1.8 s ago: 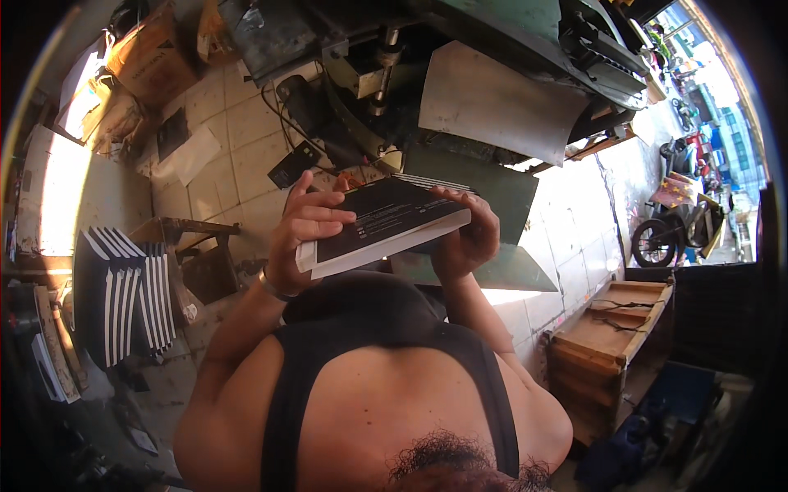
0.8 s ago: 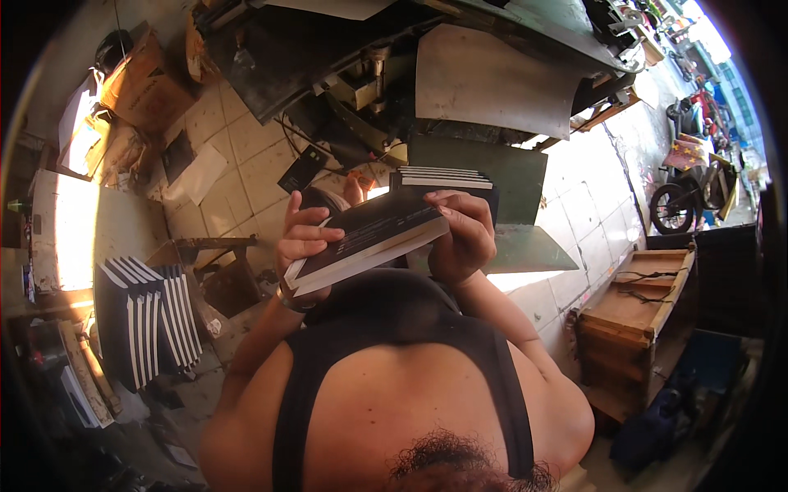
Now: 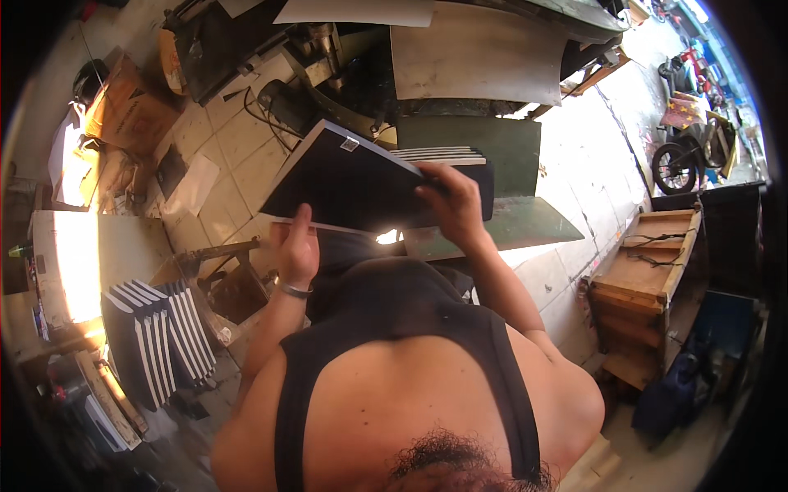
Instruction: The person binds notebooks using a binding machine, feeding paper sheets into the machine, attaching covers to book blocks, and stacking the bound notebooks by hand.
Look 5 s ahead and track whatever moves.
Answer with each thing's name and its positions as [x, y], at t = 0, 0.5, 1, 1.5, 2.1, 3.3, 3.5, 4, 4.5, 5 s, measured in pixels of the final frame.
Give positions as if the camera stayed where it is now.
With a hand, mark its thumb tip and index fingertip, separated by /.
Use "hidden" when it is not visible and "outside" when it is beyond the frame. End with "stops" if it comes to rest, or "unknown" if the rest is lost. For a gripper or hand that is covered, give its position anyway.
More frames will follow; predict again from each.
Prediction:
dark-covered notebook: [351, 184] [428, 199] stops
dark-covered notebook: hidden outside outside [484, 8] [345, 154] [334, 203] [297, 184] [269, 164] [247, 166] [246, 172]
left hand: [305, 208]/[293, 184] [398, 220]/[376, 211] [400, 216]/[379, 197] [374, 203]/[357, 185] [318, 187]/[292, 140] [300, 212]/[291, 199] [275, 209]/[268, 183] [236, 197]/[250, 162] [207, 210]/[224, 166] [216, 195]/[227, 170]
right hand: [421, 189]/[416, 165] [451, 87]/[451, 74] outside [504, 44]/[502, 44] [398, 163]/[406, 135] [402, 191]/[403, 182] [398, 193]/[394, 184] [396, 180]/[403, 163] [455, 40]/[454, 32] outside

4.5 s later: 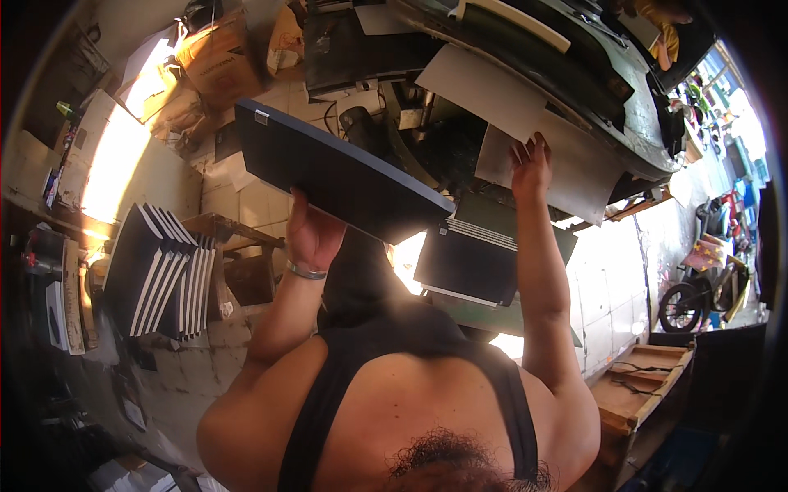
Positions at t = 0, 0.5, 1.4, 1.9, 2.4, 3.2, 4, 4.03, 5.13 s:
dark-covered notebook: [335, 172] [335, 177] [319, 188] [348, 196] [360, 201] [394, 220] [399, 216] [398, 216] [377, 192]
dark-covered notebook: [517, 25] [517, 25] [568, 139] [519, 242] [481, 274] [495, 271] stops
left hand: [290, 190]/[320, 162] [303, 182]/[327, 166] [296, 195]/[315, 189] [313, 200]/[335, 188] [321, 202]/[343, 192] [353, 217]/[384, 212] [349, 213]/[375, 209] [348, 212]/[374, 209] [349, 191]/[348, 182]
right hand: [538, 142]/[539, 134] [555, 100]/[545, 86] [575, 163]/[571, 156] [531, 276]/[535, 273] [492, 292]/[545, 268] [427, 208]/[435, 177] [459, 221]/[470, 181] [464, 225]/[472, 185] [596, 261]/[603, 267]

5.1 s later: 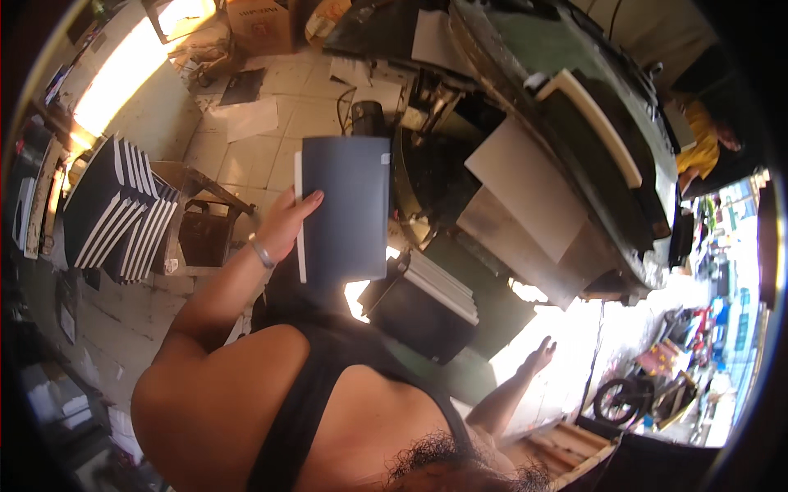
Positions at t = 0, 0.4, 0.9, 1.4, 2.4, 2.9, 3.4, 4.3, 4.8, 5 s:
dark-covered notebook: [345, 209] [395, 235] [385, 261] [380, 271] [442, 333] [424, 317] stops
creased cover sheet, white on one side: [437, 39] [437, 39] [437, 39] [437, 39] [437, 39] [437, 39] [437, 39] [450, 48] [437, 72] [384, 146]
left hand: [319, 194]/[323, 184] [362, 194]/[378, 197] [352, 225]/[375, 233] [347, 229]/[364, 233] [377, 255]/[377, 250] [404, 288]/[393, 270] [394, 252]/[388, 226] [446, 63]/[446, 42] [408, 92]/[423, 86] [353, 181]/[374, 166]
right hand: [549, 336]/[554, 342] [486, 316]/[473, 279] [441, 276]/[451, 257] [466, 302]/[464, 265] [453, 322]/[457, 293] [449, 329]/[469, 322] [500, 292]/[529, 289] [489, 240]/[493, 235] [448, 236]/[453, 225] [421, 206]/[417, 189]

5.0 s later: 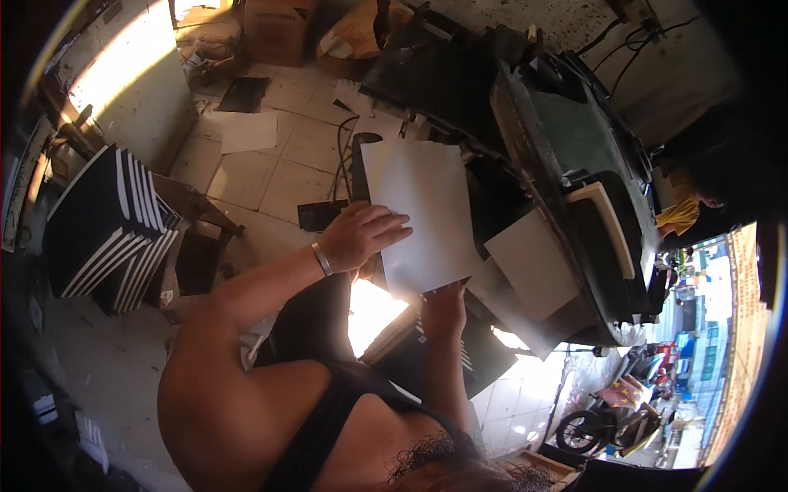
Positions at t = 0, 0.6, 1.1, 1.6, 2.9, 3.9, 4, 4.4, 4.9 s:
creased cover sheet, white on one side: [421, 215] [405, 294] [420, 372] [371, 287] [449, 101] [475, 70] [473, 70] [473, 69] hidden
left hand: [383, 243]/[407, 233] [375, 250]/[356, 249] [406, 351]/[384, 324] [316, 208]/[321, 208] [407, 71]/[405, 50] [486, 116]/[481, 94] [485, 117]/[478, 93] [485, 113]/[479, 93] [457, 134]/[458, 106]
right hand: [446, 277]/[441, 258] [480, 326]/[519, 302] [468, 345]/[474, 350] [507, 309]/[503, 313] [436, 277]/[453, 261] [434, 280]/[451, 269] [433, 279]/[450, 268] [434, 279]/[451, 268] [441, 273]/[460, 258]

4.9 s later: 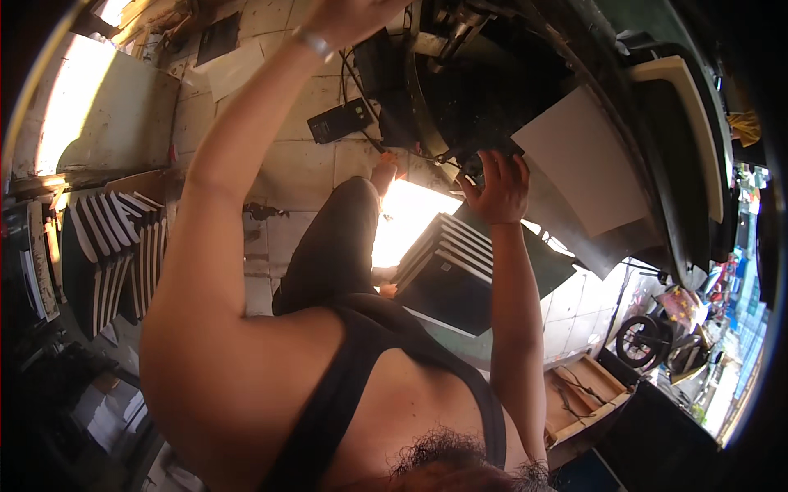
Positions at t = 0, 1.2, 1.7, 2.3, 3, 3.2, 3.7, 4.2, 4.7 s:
dark-covered notebook: [683, 123] [683, 123] [628, 203] [512, 216] [456, 263] [454, 261] [448, 268] [451, 285] [389, 282]
left hand: outside [346, 256]/[349, 235] [343, 251]/[345, 233] [447, 284]/[448, 244] [441, 270]/[439, 263] [425, 262]/[429, 258] [444, 275]/[426, 254] [390, 258]/[388, 228] [335, 235]/[324, 215]
right hand: [463, 176]/[484, 154] [661, 174]/[661, 138] [642, 209]/[644, 180] [536, 257]/[534, 250] [483, 277]/[480, 269] [480, 276]/[477, 268] [475, 276]/[471, 269] [479, 282]/[474, 275] [557, 208]/[557, 194]

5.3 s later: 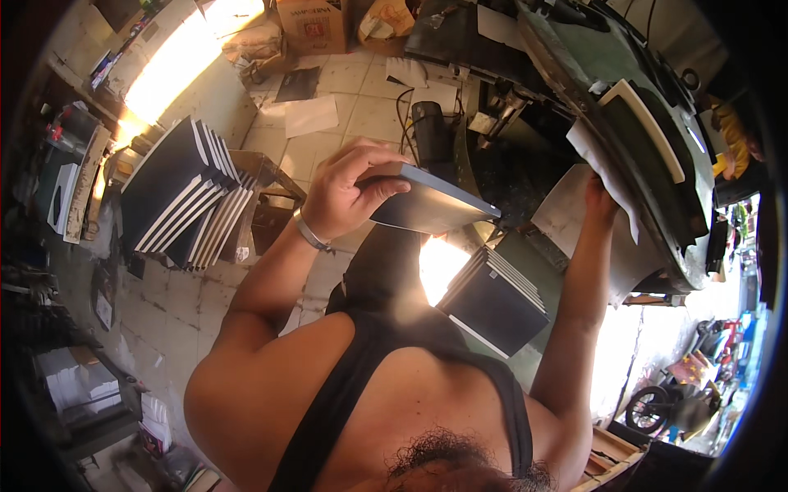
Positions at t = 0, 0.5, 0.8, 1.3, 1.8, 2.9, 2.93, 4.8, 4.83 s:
dark-covered notebook: [425, 200] [431, 209] [420, 217] [429, 223] [464, 266] [481, 299] [479, 292] [482, 331] [482, 331]
notebook with wrinkled dark cover: [645, 127] [645, 127] [626, 216] [578, 281] [557, 343] [557, 343] [557, 343] hidden hidden
left hand: [405, 185]/[404, 160] [405, 180]/[405, 153] [388, 182]/[383, 158] [396, 190]/[393, 165] [440, 239]/[441, 211] [453, 277]/[459, 252] [459, 274]/[463, 248] [463, 311]/[472, 253] [464, 310]/[472, 252]
right hand: [628, 167]/[624, 148] [648, 194]/[645, 170] [615, 229]/[618, 220] [570, 310]/[574, 307] [519, 304]/[556, 283] [476, 306]/[505, 268] [489, 311]/[518, 278] [521, 322]/[507, 310] [522, 320]/[508, 308]

